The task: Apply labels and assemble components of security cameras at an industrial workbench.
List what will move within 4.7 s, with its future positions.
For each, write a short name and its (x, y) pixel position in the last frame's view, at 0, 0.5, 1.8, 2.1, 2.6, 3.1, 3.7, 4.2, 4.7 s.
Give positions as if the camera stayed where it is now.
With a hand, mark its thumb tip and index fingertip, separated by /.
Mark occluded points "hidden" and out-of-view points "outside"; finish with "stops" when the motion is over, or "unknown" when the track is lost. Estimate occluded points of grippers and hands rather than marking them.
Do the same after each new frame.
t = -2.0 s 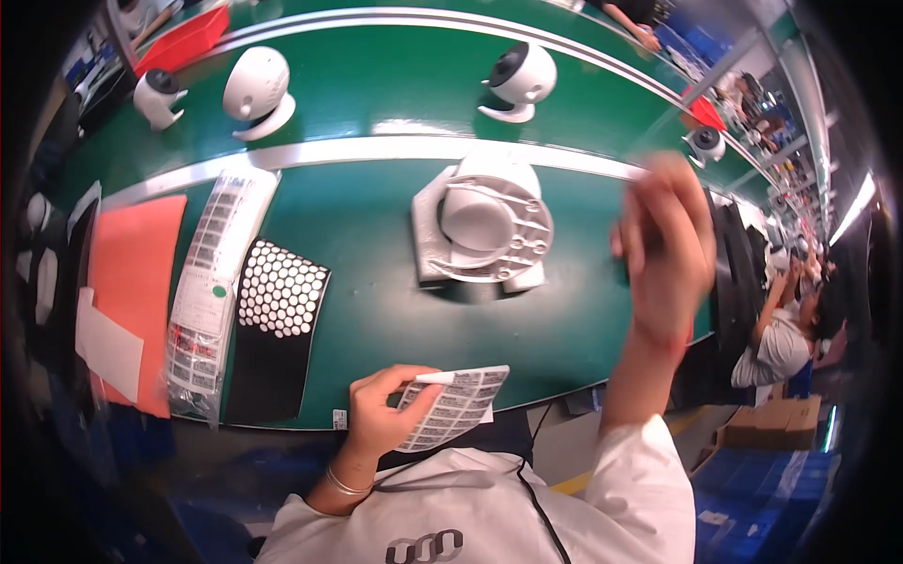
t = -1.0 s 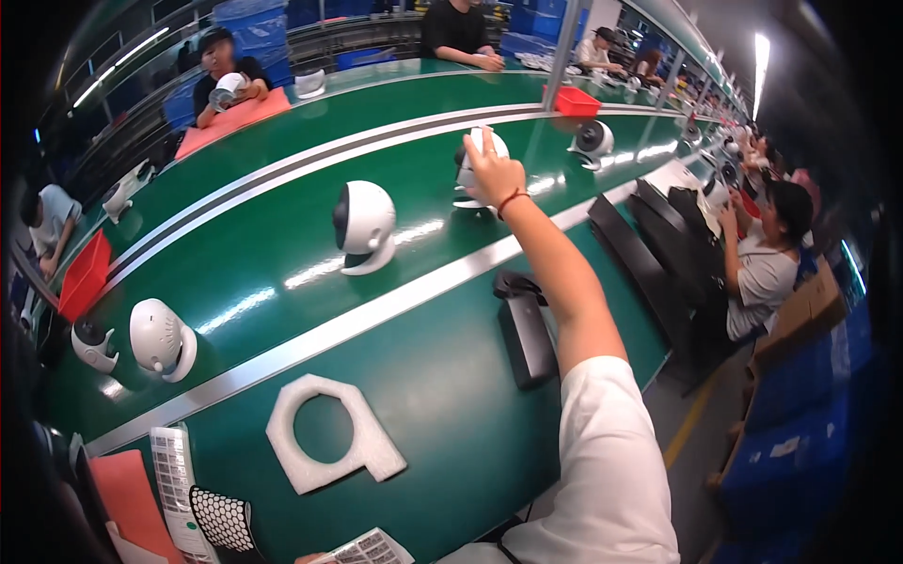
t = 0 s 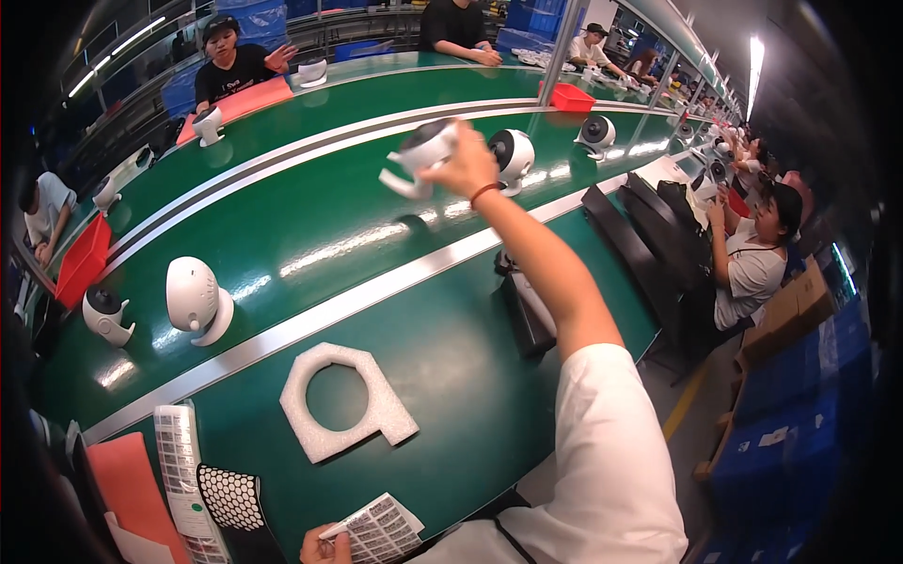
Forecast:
sheet of printed labels: (378, 532) (390, 527) (393, 526) (404, 536) (414, 562) (417, 555) (406, 549) (400, 552) (397, 544)
black tweezers: hidden hidden hidden hidden (438, 533) (483, 431) (474, 535) (464, 533) (459, 533)
white security camera: (425, 155) (373, 292) (330, 394) stops
white security camera: (198, 298) (198, 298) (445, 306) (444, 316) stops
left hand: (343, 534)/(333, 526) (362, 527)/(350, 519) (365, 519)/(350, 497) (371, 527)/(365, 515) (406, 543)/(398, 537) (384, 533)/(380, 525) (390, 532)/(370, 509) (395, 539)/(368, 519) (390, 529)/(384, 522)
right hand: (426, 175)/(456, 120) (404, 286)/(362, 224) (458, 318)/(464, 236) (534, 341)/(520, 326) (416, 548)/(416, 540) (464, 418)/(469, 427) (436, 545)/(433, 534) (429, 543)/(424, 539) (425, 541)/(422, 538)

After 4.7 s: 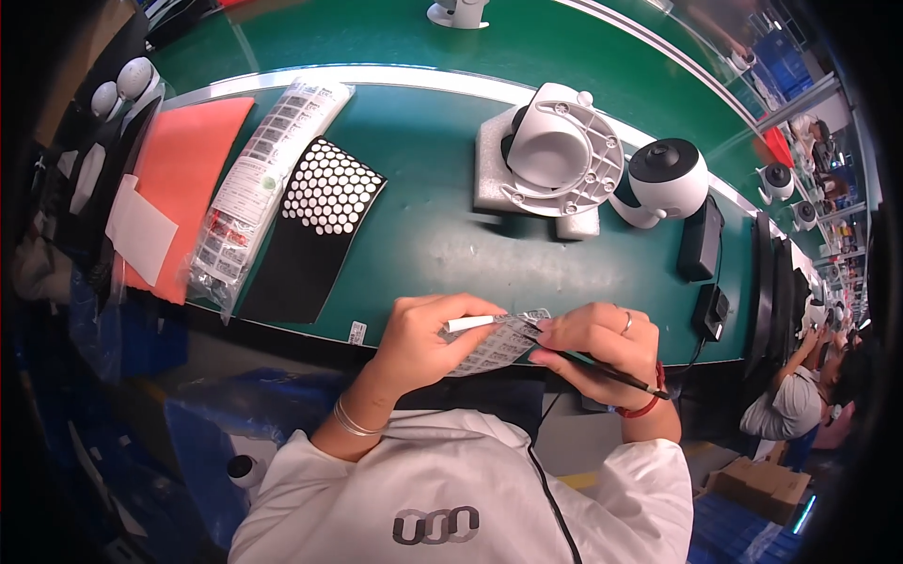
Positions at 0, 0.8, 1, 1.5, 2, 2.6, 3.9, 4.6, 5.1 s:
sheet of printed labels: (497, 343) (469, 353) (470, 355) (469, 357) (467, 358) (493, 284) (454, 386) (399, 393) (397, 402)
black tweezers: (593, 361) (584, 281) (587, 287) (585, 280) (592, 262) (604, 247) (584, 379) (671, 20) (542, 28)
white security camera: (460, 10) (460, 10) (460, 10) (460, 10) (460, 10) (460, 10) (460, 10) (460, 10) (611, 24)
small printed label: (533, 317) (544, 216) (541, 209) (537, 211) (533, 209) (538, 213) (550, 296) (455, 308) (471, 313)
left hand: (491, 324)/(495, 311) (461, 331)/(472, 318) (460, 336)/(473, 319) (458, 341)/(472, 322) (458, 338)/(469, 321) (531, 223)/(526, 194) (516, 334)/(533, 293) (430, 335)/(461, 303) (438, 336)/(482, 310)
right hand: (539, 353)/(552, 343) (575, 284)/(563, 242) (571, 264)/(560, 229) (562, 249)/(554, 228) (561, 242)/(568, 229) (586, 225)/(581, 217) (578, 298)/(576, 300) (648, 34)/(661, 7) (650, 57)/(626, 2)

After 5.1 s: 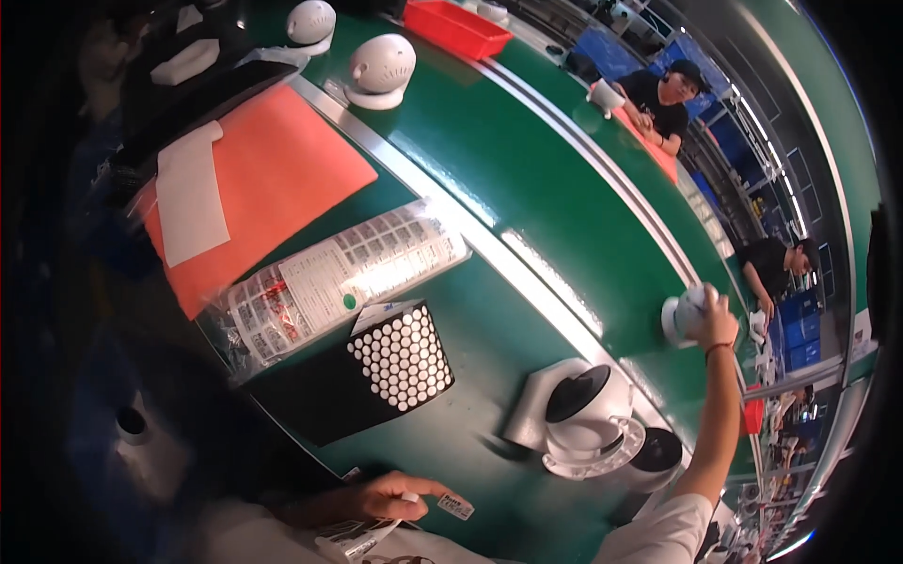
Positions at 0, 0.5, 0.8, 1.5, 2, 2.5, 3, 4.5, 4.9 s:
sheet of printed labels: (360, 537) (356, 531) (344, 526) outside outside outside (397, 550) (468, 533) (469, 534)
black tweezers: (646, 314) (507, 280) (511, 290) outside outside outside (575, 526) (569, 513) (573, 518)
white security camera: (689, 316) (507, 297) (494, 312) (503, 300) stops
small printed label: (456, 505) (457, 488) (440, 473) (512, 533) (523, 551) (558, 522) (563, 466) stops
left hand: (425, 513)/(461, 502) (421, 495)/(456, 483) (396, 478)/(438, 464) (462, 533)/(511, 531) (471, 560)/(511, 536) (476, 535)/(493, 523) (434, 508)/(455, 497) (509, 495)/(526, 432) (513, 505)/(536, 446)
right hand: (693, 333)/(707, 279) (528, 329)/(528, 234) (511, 330)/(540, 248) outside outside (557, 561)/(569, 560) (565, 510)/(572, 497) (565, 488)/(572, 478) (575, 500)/(581, 493)

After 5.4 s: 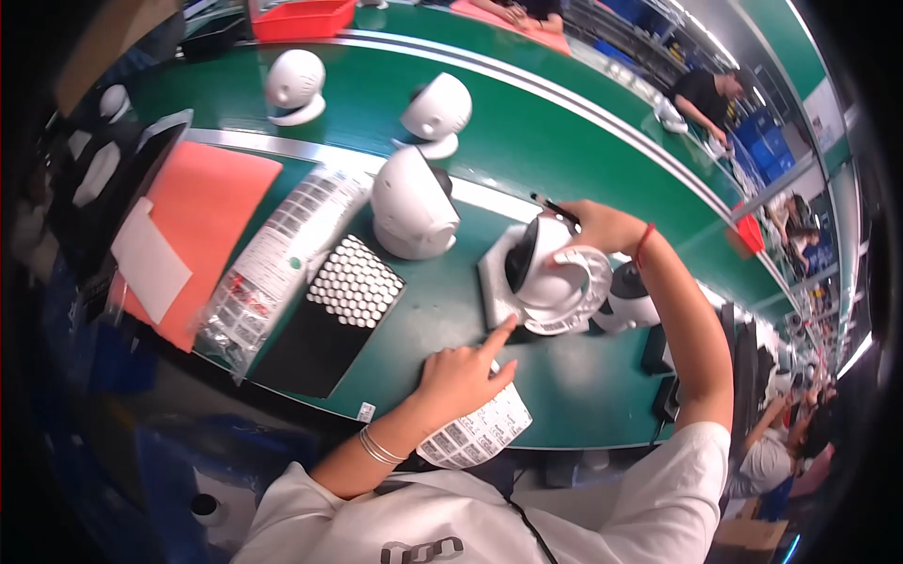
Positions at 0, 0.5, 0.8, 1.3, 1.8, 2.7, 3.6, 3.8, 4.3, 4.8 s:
sheet of printed labels: (477, 426) (477, 436) (480, 441) (472, 438) (472, 435) (465, 460) (463, 429) (459, 428) (456, 437) (456, 440)
black tweezers: (556, 210) (593, 130) (565, 105) (578, 115) (575, 217) (530, 447) (530, 415) (524, 411) (520, 406) (521, 420)
white security camera: (556, 274) (594, 150) (611, 188) stops
white security camera: (436, 113) (436, 113) (436, 113) (528, 134) (553, 276) stops
left hand: (514, 368)/(512, 314) (519, 376)/(513, 318) (518, 390)/(510, 333) (496, 381)/(490, 362) (463, 367)/(451, 375) (474, 437)/(468, 433) (476, 417)/(468, 407) (474, 414)/(467, 404) (467, 414)/(462, 406) (464, 416)/(458, 410)
right hand: (553, 263)/(556, 217) (581, 154)/(610, 117) (531, 136)/(572, 109) (538, 156)/(576, 96) (586, 241)/(596, 215) (499, 445)/(501, 436) (504, 408)/(508, 408) (498, 407)/(503, 404) (484, 413)/(497, 408) (492, 418)/(497, 412)

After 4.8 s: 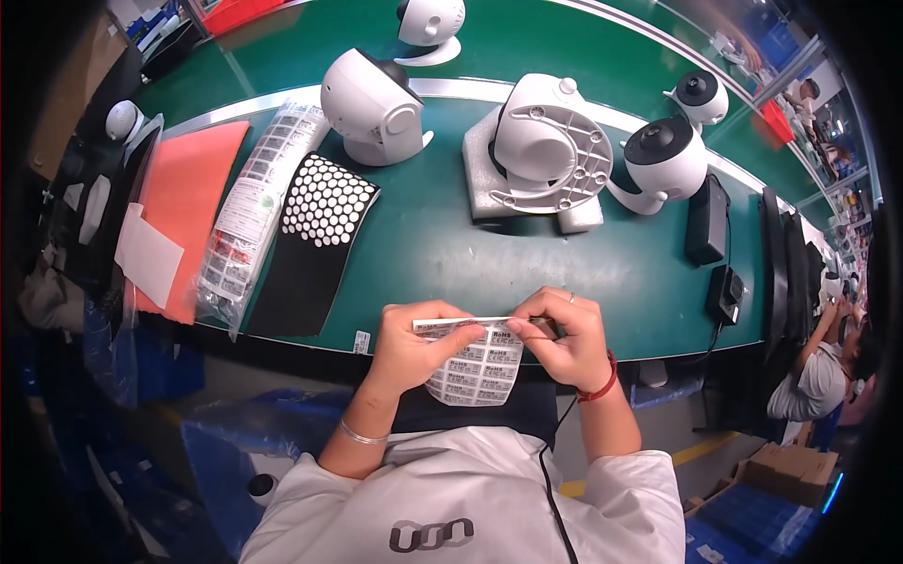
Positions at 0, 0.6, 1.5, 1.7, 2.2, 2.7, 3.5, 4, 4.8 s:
sheet of printed labels: (473, 362) (482, 361) (478, 360) (472, 355) (493, 372) (486, 414) (466, 340) (471, 348) (454, 349)
black tweezers: (547, 329) (585, 37) hidden hidden hidden (577, 382) (601, 348) (633, 353) (596, 287)
white security camera: (429, 27) (429, 27) outside (758, 250) (683, 271) stops
small printed label: hidden hidden hidden hidden hidden hidden (513, 292) (531, 312) (540, 214)
left hand: (479, 331)/(472, 325) (483, 331)/(475, 322) (484, 333)/(483, 313) (471, 329)/(473, 315) (496, 342)/(498, 326) (497, 384)/(500, 367) (471, 312)/(472, 294) (476, 328)/(491, 303) (451, 332)/(468, 309)
right hand: (512, 331)/(516, 321) (541, 61)/(566, 52) unknown

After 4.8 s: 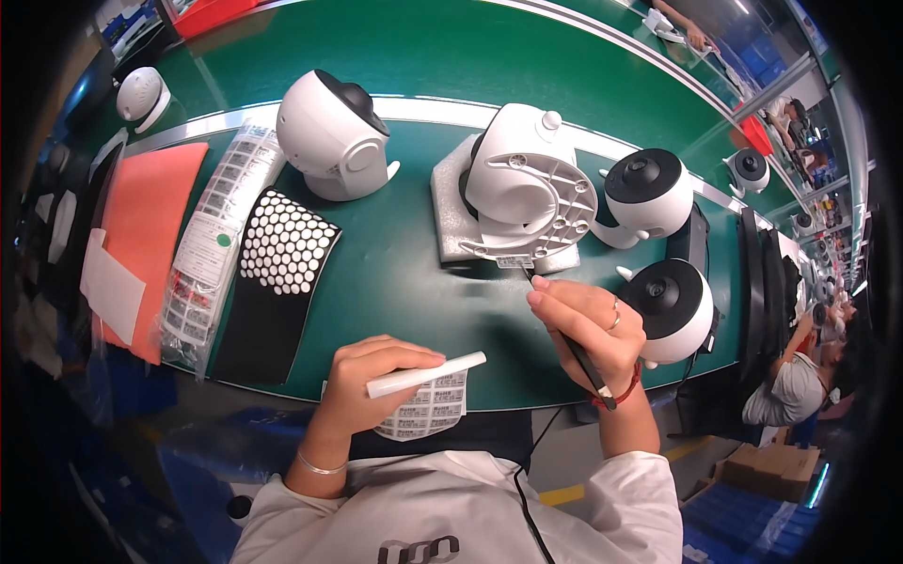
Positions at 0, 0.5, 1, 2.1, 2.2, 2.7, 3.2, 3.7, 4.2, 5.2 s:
sheet of printed labels: (423, 398) (426, 400) (425, 400) (418, 401) (420, 403) (419, 408) (422, 400) (419, 400) (420, 392) (466, 342)
black tweezers: (571, 341) (556, 323) (579, 304) (529, 96) (539, 80) (535, 39) (519, 51) (492, 73) (444, 116) (600, 187)
white security camera: (333, 134) (333, 134) (333, 134) (333, 134) (333, 134) (333, 134) (334, 129) (478, 78) (475, 181) (522, 172)
white security camera: (529, 182) (529, 182) (529, 182) (541, 181) (558, 177) (546, 49) (580, 58) stops
left hand: (420, 379)/(437, 359) (422, 386)/(439, 367) (421, 382)/(436, 363) (427, 372)/(440, 350) (431, 372)/(444, 351) (442, 376)/(454, 358) (438, 368)/(447, 347) (437, 365)/(444, 345) (431, 360)/(433, 341) (475, 291)/(461, 282)
right hand: (549, 320)/(540, 296) (540, 302)/(532, 279) (539, 283)/(544, 267) (509, 156)/(530, 109) (523, 143)/(532, 81) (517, 58)/(547, 17) (371, 160)/(338, 68) (476, 156)/(447, 37) (436, 155)/(484, 121) (556, 177)/(564, 167)

